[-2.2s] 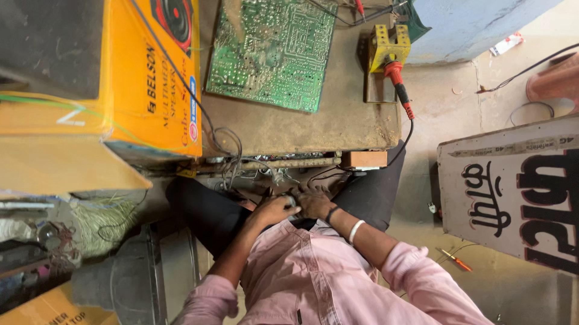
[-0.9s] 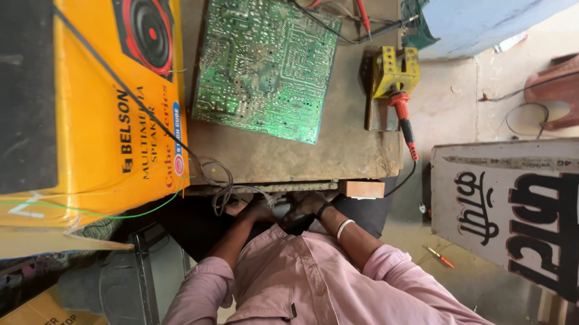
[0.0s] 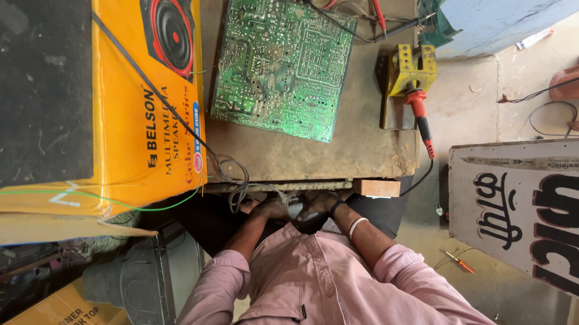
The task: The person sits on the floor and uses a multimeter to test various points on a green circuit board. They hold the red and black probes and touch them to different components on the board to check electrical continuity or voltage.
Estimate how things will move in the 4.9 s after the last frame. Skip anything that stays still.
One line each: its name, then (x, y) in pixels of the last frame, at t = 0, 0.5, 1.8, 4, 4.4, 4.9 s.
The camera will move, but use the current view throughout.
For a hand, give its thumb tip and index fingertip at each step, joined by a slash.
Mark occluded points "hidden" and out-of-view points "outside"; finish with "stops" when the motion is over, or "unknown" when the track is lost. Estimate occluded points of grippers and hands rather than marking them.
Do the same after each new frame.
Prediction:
green circuit board: (282, 67) (282, 67) (282, 73) (305, 73) stops
grey digital multimeter: hidden hidden hidden hidden (302, 124) (208, 100)
left hand: (305, 224)/(306, 192) (299, 231)/(290, 208) (234, 107)/(216, 90) (255, 126)/(249, 118) (276, 140)/(271, 115) (199, 70)/(208, 67)
right hand: (296, 223)/(299, 197) (292, 226)/(291, 203) (330, 73)/(356, 48) unknown

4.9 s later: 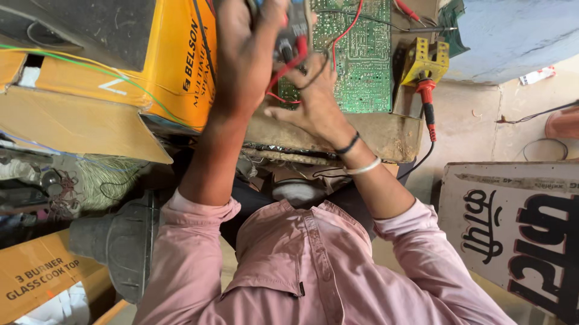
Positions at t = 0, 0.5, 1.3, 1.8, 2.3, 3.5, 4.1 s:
green circuit board: (348, 56) (348, 56) (348, 56) (348, 56) (348, 56) (349, 89) (364, 86)
grey digital multimeter: (285, 23) (270, 50) (258, 72) (261, 66) stops
red multimeter probe: (407, 11) (407, 11) (375, 129) (390, 120) (384, 140) (304, 157) (293, 157)
black multimeter probe: (427, 30) (420, 71) (409, 134) (379, 146) (394, 131) hidden (448, 154)
left hand: (275, 1)/(277, 5) outside (260, 71)/(260, 58) (281, 83)/(238, 54) (356, 151)/(368, 133) (302, 153)/(288, 123) (313, 159)/(316, 140)

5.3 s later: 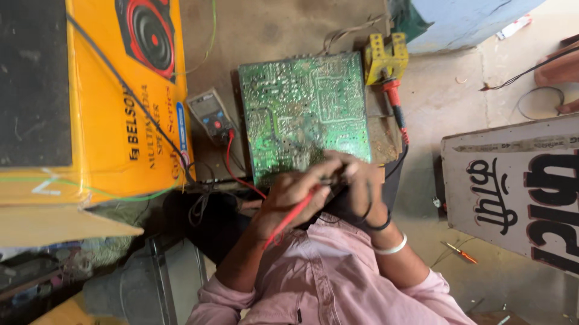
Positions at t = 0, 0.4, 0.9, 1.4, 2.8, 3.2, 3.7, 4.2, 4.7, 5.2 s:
green circuit board: (305, 116) (296, 123) (299, 122) (308, 117) (310, 119) (309, 122) (323, 110) (329, 116) (312, 111) (309, 112)
red multimeter probe: (295, 211) (262, 174) (254, 180) (255, 152) (270, 153) (273, 155) (279, 172) (281, 168) (275, 151) (270, 156)
black multimeter probe: (342, 176) (324, 139) (318, 148) (313, 151) (319, 153) (315, 152) (324, 162) (324, 167) (315, 151) (324, 149)
left hand: (322, 189)/(322, 172) (279, 151)/(269, 142) (262, 145)/(249, 147) (263, 145)/(258, 128) (279, 138)/(273, 126) (278, 141)/(274, 128) (282, 145)/(280, 136) (284, 141)/(282, 134) (277, 136)/(276, 125) (274, 137)/(270, 125)
right hand: (350, 166)/(332, 145) (313, 129)/(308, 120) (305, 138)/(310, 126) (303, 145)/(306, 134) (308, 145)/(310, 138) (303, 147)/(304, 137) (307, 163)/(306, 153) (310, 162)/(311, 150) (302, 145)/(302, 136) (311, 137)/(316, 128)

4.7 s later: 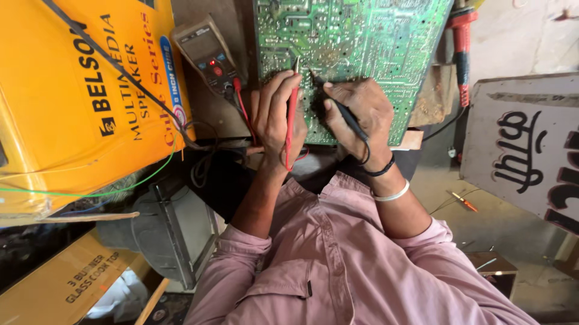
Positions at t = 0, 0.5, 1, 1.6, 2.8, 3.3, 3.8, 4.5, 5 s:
green circuit board: (346, 56) (337, 61) (330, 64) stops
black multimeter probe: (343, 112) (356, 111) (383, 90) (378, 87) (375, 85) (374, 85) (326, 48) (310, 40) (309, 39)
right hand: (327, 102)/(329, 91) (341, 95)/(349, 81) (370, 71)/(383, 59) (366, 70)/(374, 61) (362, 69)/(368, 58) (361, 69)/(368, 58) (311, 39)/(315, 18) (303, 38)/(306, 20) (300, 39)/(303, 21)

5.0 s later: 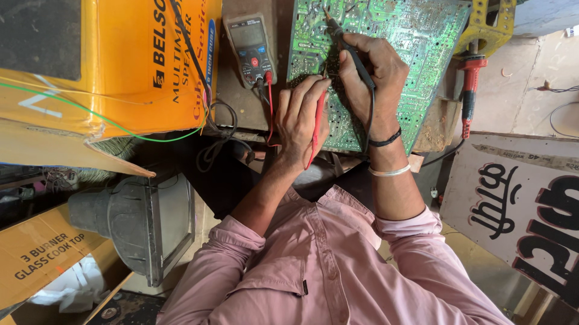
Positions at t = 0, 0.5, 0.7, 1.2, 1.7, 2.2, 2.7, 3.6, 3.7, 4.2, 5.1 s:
black multimeter probe: (352, 54) (353, 54) (354, 54) (354, 54) (457, 71) (408, 148) (402, 139) (392, 142) (397, 140) (394, 136) (385, 139)
right hand: (344, 52)/(351, 37) (345, 52)/(352, 37) (347, 53)/(353, 38) (348, 53)/(353, 39) (450, 91)/(465, 52) (395, 130)/(404, 121) (387, 118)/(391, 115) (380, 116)/(383, 118) (379, 117)/(383, 119) (382, 113)/(385, 114) (377, 112)/(381, 113)

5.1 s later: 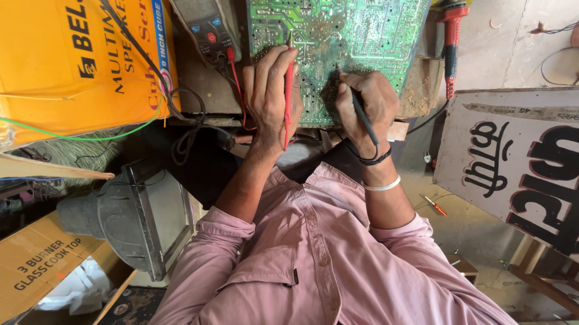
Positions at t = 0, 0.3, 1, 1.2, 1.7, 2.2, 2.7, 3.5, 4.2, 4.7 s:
red multimeter probe: (289, 92) (289, 91) (287, 91) (287, 88) (286, 88) (284, 87) (288, 91) (291, 89) (249, 96) (244, 101)
black multimeter probe: (360, 110) (365, 108) (370, 80) (367, 78) (353, 69) (345, 72) (388, 81) (422, 79) (269, 54) (260, 58)
left hand: (291, 65)/(291, 49) (292, 65)/(291, 48) (291, 64)/(289, 49) (291, 64)/(289, 49) (290, 63)/(287, 46) (287, 61)/(285, 45) (291, 63)/(292, 46) (299, 63)/(296, 49) (274, 66)/(276, 70) (266, 63)/(267, 64)
right hand: (349, 82)/(353, 82) (348, 82)/(352, 81) (347, 61)/(364, 55) (344, 65)/(360, 55) (326, 60)/(341, 46) (329, 66)/(338, 49) (372, 58)/(383, 46) (417, 55)/(430, 47) (326, 101)/(311, 73) (454, 66)/(461, 66)

